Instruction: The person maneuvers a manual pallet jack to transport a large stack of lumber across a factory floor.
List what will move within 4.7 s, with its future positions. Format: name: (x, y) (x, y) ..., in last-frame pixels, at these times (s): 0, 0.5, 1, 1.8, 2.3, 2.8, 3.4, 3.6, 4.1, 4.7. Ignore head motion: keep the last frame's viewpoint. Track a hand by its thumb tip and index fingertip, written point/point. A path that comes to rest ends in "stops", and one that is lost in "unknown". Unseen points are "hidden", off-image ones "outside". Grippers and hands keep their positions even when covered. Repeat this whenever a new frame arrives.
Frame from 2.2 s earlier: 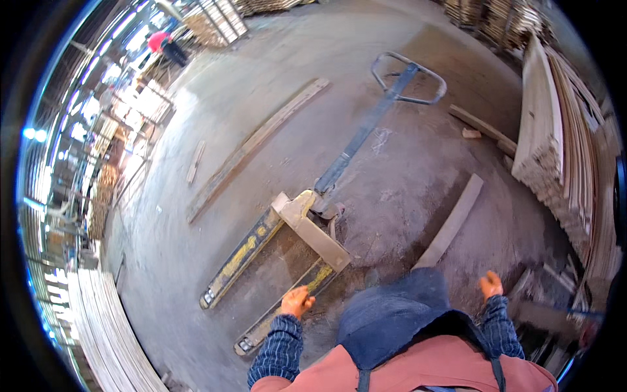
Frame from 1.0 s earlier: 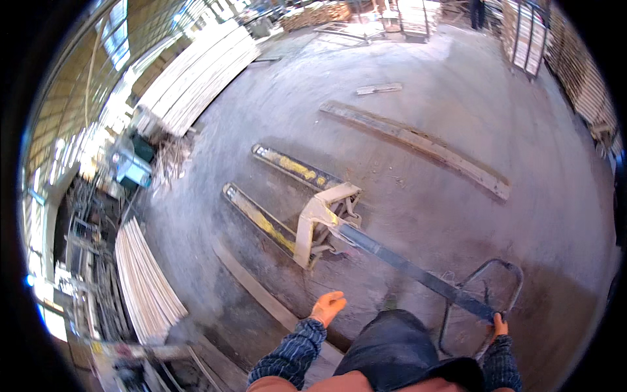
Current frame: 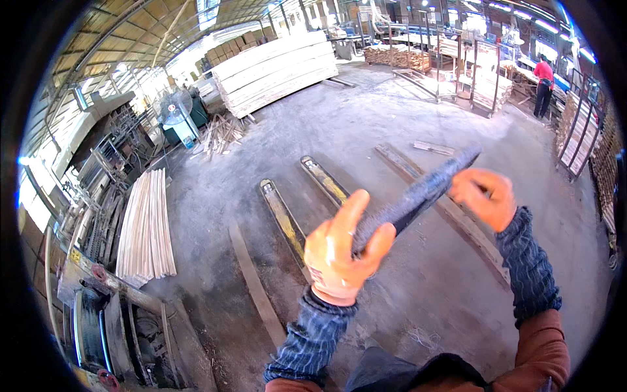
yellow manual pallet jack: (367, 230) (334, 196) (337, 166) (282, 160) (247, 157) (244, 127) (245, 115) (250, 115) (261, 104) (274, 94)
left hand: (378, 227)/(363, 200) (273, 138)/(271, 133) (270, 123)/(261, 123) (208, 114)/(207, 119) (198, 114)/(200, 117) (199, 101)/(202, 103) (224, 91)/(228, 93) (230, 88)/(233, 91) (242, 79)/(245, 82) (262, 71)/(265, 74)
right hand: (466, 183)/(459, 179) (347, 89)/(349, 87) (319, 80)/(317, 81) (251, 82)/(252, 82) (239, 90)/(242, 90) (234, 82)/(240, 82) (258, 77)/(264, 80) (264, 76)/(269, 79) (274, 68)/(277, 73) (290, 64)/(292, 68)

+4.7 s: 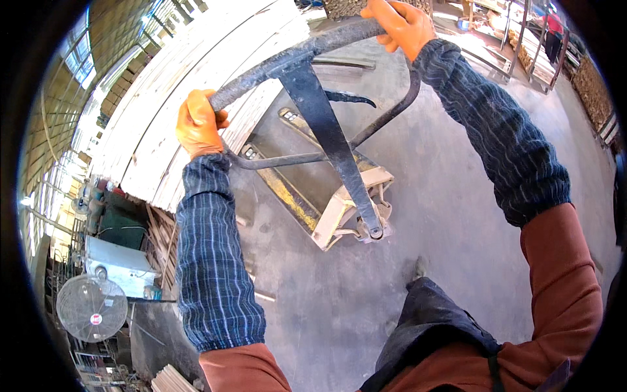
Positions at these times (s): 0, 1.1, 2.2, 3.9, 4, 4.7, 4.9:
yellow manual pallet jack: (357, 196) (281, 72) (256, 50) (285, 35) (288, 40) (297, 67) (298, 57)
left hand: (195, 88)/(211, 90) (209, 33)/(220, 38) (173, 40)/(173, 48) (281, 78)/(271, 72) (301, 86)/(292, 83) (376, 137)/(369, 129) (353, 134)/(333, 126)
right hand: outside/(374, 19) outside outside/(231, 1) (343, 29)/(326, 23) (363, 38)/(346, 33) (418, 99)/(404, 104) (391, 69)/(377, 75)

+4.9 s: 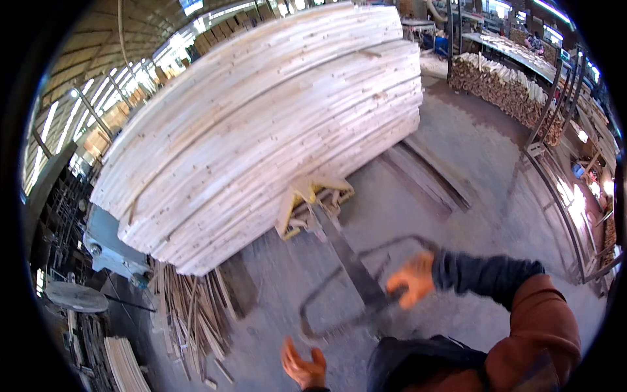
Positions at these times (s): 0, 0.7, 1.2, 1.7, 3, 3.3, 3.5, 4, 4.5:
yellow manual pallet jack: (318, 214) (324, 213) (323, 229) (311, 228) (308, 236) (315, 222) (315, 233) (312, 224) (314, 209)
left hand: (314, 350)/(297, 343) (336, 374)/(309, 372) (343, 327)/(332, 312) (344, 364)/(322, 358) (334, 374)/(308, 373) (360, 354)/(331, 349) (348, 339)/(335, 320) (355, 356)/(351, 348) (378, 356)/(375, 345)
right hand: (404, 308)/(391, 291) (400, 289)/(390, 267) (405, 300)/(398, 278) (417, 315)/(414, 294) (417, 279)/(406, 259) (416, 334)/(419, 317) (417, 302)/(405, 282) (416, 326)/(411, 308) (437, 326)/(435, 313)

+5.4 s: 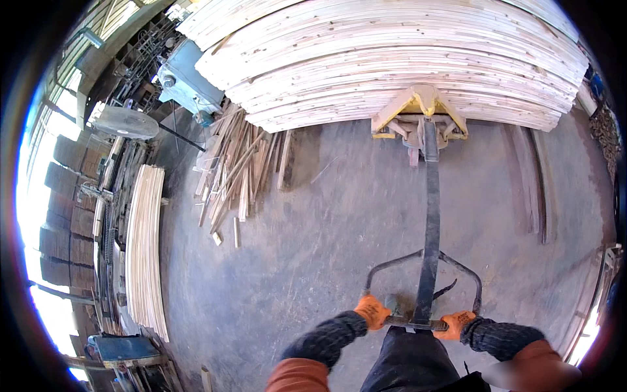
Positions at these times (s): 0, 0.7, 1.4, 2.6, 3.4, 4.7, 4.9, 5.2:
yellow manual pallet jack: (429, 133) (420, 132) (422, 129) (440, 126) (444, 129) (431, 130) stops
left hand: (382, 322)/(388, 312) (387, 322)/(385, 308) (385, 322)/(397, 309) (400, 317)/(418, 298) (382, 326)/(394, 310) (397, 317)/(404, 302) (386, 323)/(386, 318) (391, 322)/(397, 312)
right hand: (436, 334)/(445, 322) (430, 336)/(439, 321) (440, 337)/(444, 321) (470, 325)/(468, 301) (443, 335)/(445, 321) (459, 333)/(463, 311) (438, 340)/(440, 326) (443, 334)/(446, 322)

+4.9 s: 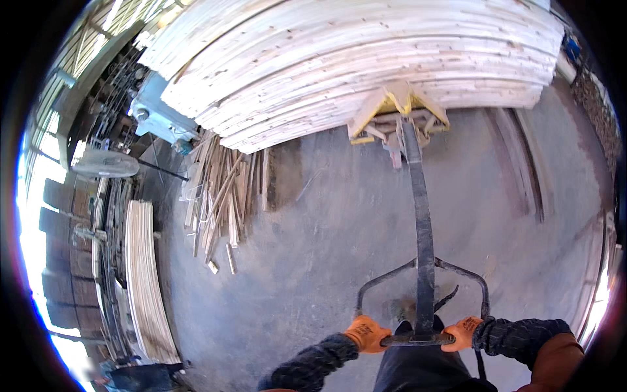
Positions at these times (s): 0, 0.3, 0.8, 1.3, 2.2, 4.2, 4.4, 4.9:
yellow manual pallet jack: (409, 133) (409, 131) (407, 133) (407, 143) (420, 150) (416, 132) (415, 137) (419, 130)
left hand: (388, 342)/(388, 336) (393, 339)/(398, 328) (390, 342)/(392, 334) (395, 337)/(404, 307) (380, 340)/(384, 319) (387, 339)/(392, 325) (380, 348)/(382, 338) (392, 337)/(394, 319)
right hand: (444, 349)/(445, 333) (449, 343)/(452, 328) (442, 346)/(442, 333) (457, 344)/(461, 322) (460, 344)/(462, 319) (452, 334)/(457, 320) (438, 348)/(444, 335) (461, 334)/(461, 311)

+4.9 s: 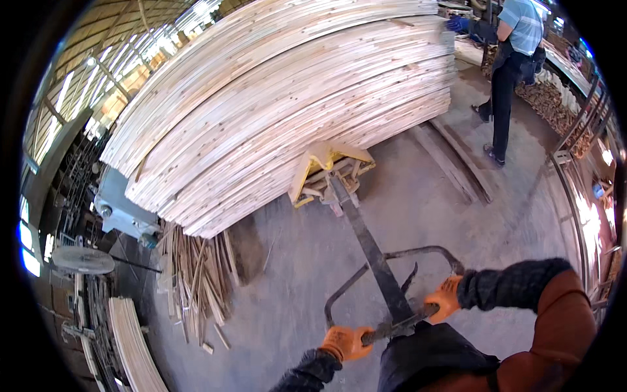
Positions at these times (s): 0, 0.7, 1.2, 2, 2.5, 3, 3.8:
left hand: (374, 347)/(372, 333) (376, 353)/(377, 344) (380, 359)/(379, 354) (380, 359)/(382, 352) (376, 348)/(376, 344) (385, 356)/(384, 353) (386, 359)/(384, 354)
right hand: (432, 322)/(427, 306) (428, 336)/(428, 324) (429, 344)/(430, 333) (428, 343)/(430, 330) (432, 330)/(434, 314) (429, 342)/(435, 332) (427, 346)/(431, 333)

